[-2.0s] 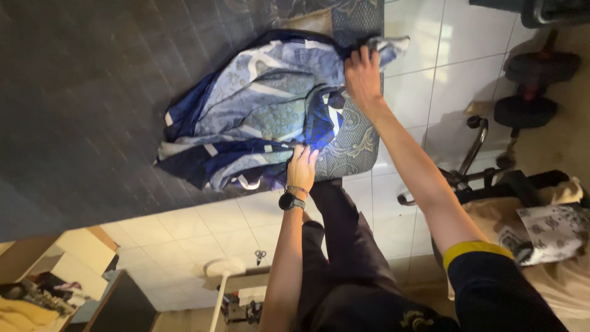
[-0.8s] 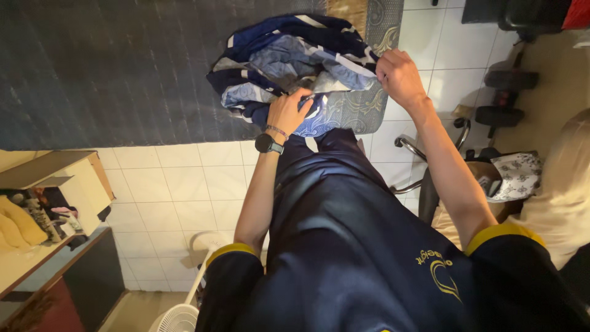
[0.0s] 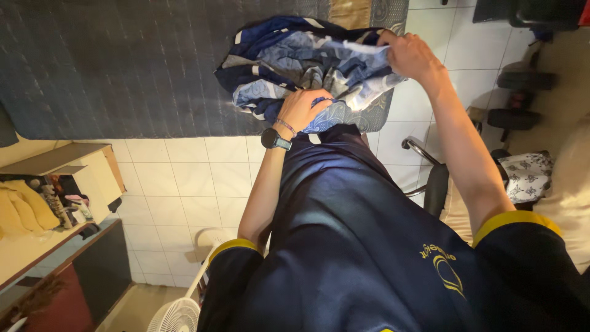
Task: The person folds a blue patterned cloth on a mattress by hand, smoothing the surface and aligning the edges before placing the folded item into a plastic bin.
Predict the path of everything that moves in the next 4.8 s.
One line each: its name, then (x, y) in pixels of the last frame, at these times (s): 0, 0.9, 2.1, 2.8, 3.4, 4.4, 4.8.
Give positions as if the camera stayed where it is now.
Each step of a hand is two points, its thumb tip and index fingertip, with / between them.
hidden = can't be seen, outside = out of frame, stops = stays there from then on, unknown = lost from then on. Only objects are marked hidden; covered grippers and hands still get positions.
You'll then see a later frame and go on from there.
blue patterned cloth with white stripes: (306, 66) (300, 57) (319, 56) (326, 48) (311, 57) (298, 56) (346, 43)
left hand: (331, 103)/(330, 99) (350, 82)/(351, 79) (335, 55)/(328, 50) (315, 55)/(311, 45) (340, 92)/(343, 88) (348, 85)/(344, 82) (276, 35)/(270, 28)
right hand: (391, 52)/(382, 44) (359, 60)/(353, 54) (385, 41)/(379, 32) (396, 24)/(393, 16) (412, 28)/(406, 25) (353, 98)/(350, 80) (448, 17)/(446, 6)

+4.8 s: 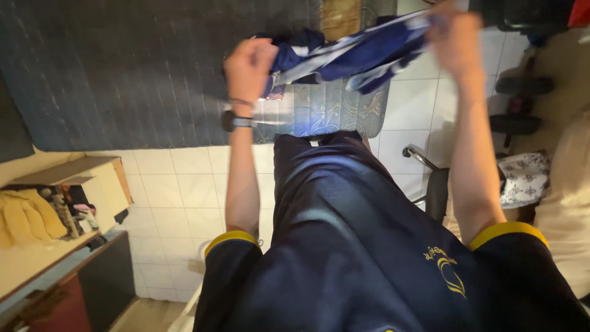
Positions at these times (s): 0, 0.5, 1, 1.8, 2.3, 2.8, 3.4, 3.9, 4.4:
blue patterned cloth with white stripes: (339, 55) (311, 44) (313, 51) (303, 65) (297, 59) (299, 46) (275, 81) (284, 71) (287, 66)
left hand: (271, 49)/(266, 42) (191, 94)/(183, 77) (227, 105)/(227, 97) (273, 133)/(271, 127) (251, 55)/(251, 48) (249, 63)/(250, 50) (191, 86)/(194, 72) (132, 46)/(129, 47) (96, 30)/(74, 28)
right hand: (436, 30)/(433, 20) (458, 40)/(452, 37) (398, 70)/(388, 64) (331, 110)/(319, 106) (312, 128)/(318, 121) (308, 100)/(298, 94) (317, 111)/(318, 103) (395, 57)/(391, 53) (456, 41)/(454, 34)

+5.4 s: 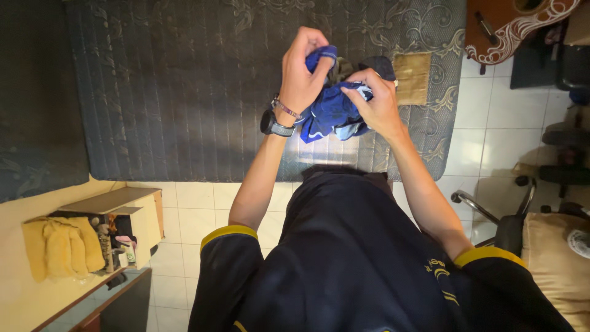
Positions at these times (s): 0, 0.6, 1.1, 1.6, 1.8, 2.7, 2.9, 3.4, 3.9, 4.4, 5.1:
blue patterned cloth with white stripes: (339, 101) (340, 105) (329, 104) (325, 106) (325, 106) (317, 111) (313, 99) (313, 98) (323, 102) (318, 101) (321, 96)
left hand: (330, 55)/(325, 41) (323, 79)/(326, 74) (304, 74)/(308, 72) (278, 71)/(282, 73) (283, 75)/(288, 76) (290, 84)/(291, 74) (267, 77)/(264, 69) (260, 72)/(261, 72) (298, 80)/(298, 88) (299, 88)/(294, 85) (330, 112)/(322, 99)
right hand: (344, 90)/(349, 84) (329, 103)/(338, 98) (327, 124)/(332, 122) (342, 113)/(345, 112) (337, 109)/(348, 111) (318, 95)/(319, 93) (333, 95)/(332, 93) (320, 109)/(326, 107) (328, 108)/(326, 109) (328, 113)/(331, 104) (334, 102)/(330, 101)

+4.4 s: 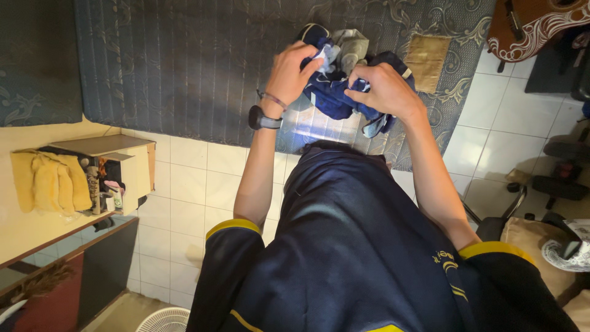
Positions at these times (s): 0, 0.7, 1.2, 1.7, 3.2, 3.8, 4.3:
blue patterned cloth with white stripes: (339, 77) (344, 73) (344, 72) (338, 49) (373, 58) (391, 63) (376, 49)
left hand: (321, 61)/(315, 56) (352, 91)/(346, 76) (260, 59)/(258, 54) (107, 25)/(111, 23) (369, 96)/(354, 67) (366, 25)/(357, 20) outside
right hand: (348, 93)/(352, 84) (356, 81)/(352, 80) (429, 70)/(429, 55) (578, 58)/(574, 52) (372, 84)/(369, 59) (381, 111)/(385, 106) (388, 86)/(403, 72)

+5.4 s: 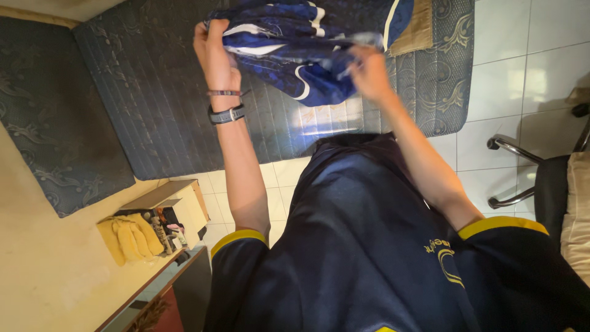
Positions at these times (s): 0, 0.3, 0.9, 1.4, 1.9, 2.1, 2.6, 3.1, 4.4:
blue patterned cloth with white stripes: (309, 46) (308, 47) (307, 45) (288, 54) (285, 56) (285, 61) (291, 56) (316, 49) (310, 54)
left hand: (221, 21)/(219, 25) (220, 27)/(219, 31) (218, 26)/(213, 29) (182, 40)/(179, 42) (186, 52)/(185, 50) (186, 52)/(185, 52) (201, 59)/(196, 57) (244, 66)/(236, 65) (227, 72)/(221, 71)
right hand: (350, 65)/(346, 49) (380, 25)/(386, 17) (348, 93)/(347, 91) (356, 111)/(349, 98) (372, 96)/(372, 93) (367, 103)/(369, 96) (374, 91)/(378, 84) (366, 95)/(370, 88) (388, 77)/(386, 72)

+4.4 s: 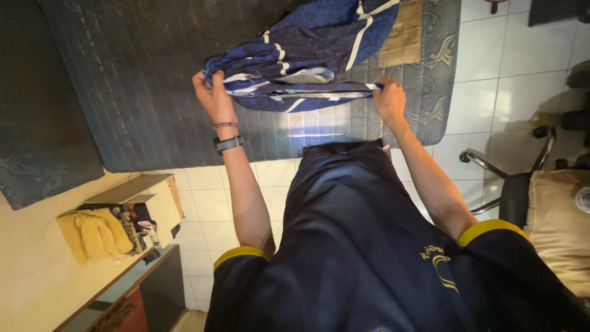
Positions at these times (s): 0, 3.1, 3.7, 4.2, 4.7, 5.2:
blue patterned cloth with white stripes: (304, 60) (362, 9) (347, 76) (352, 13) outside (329, 41)
left hand: (218, 72)/(212, 70) outside (284, 82)/(282, 77) outside outside (265, 113)/(268, 105)
right hand: (377, 89)/(375, 84) outside (404, 39)/(409, 33) outside outside (371, 124)/(365, 112)

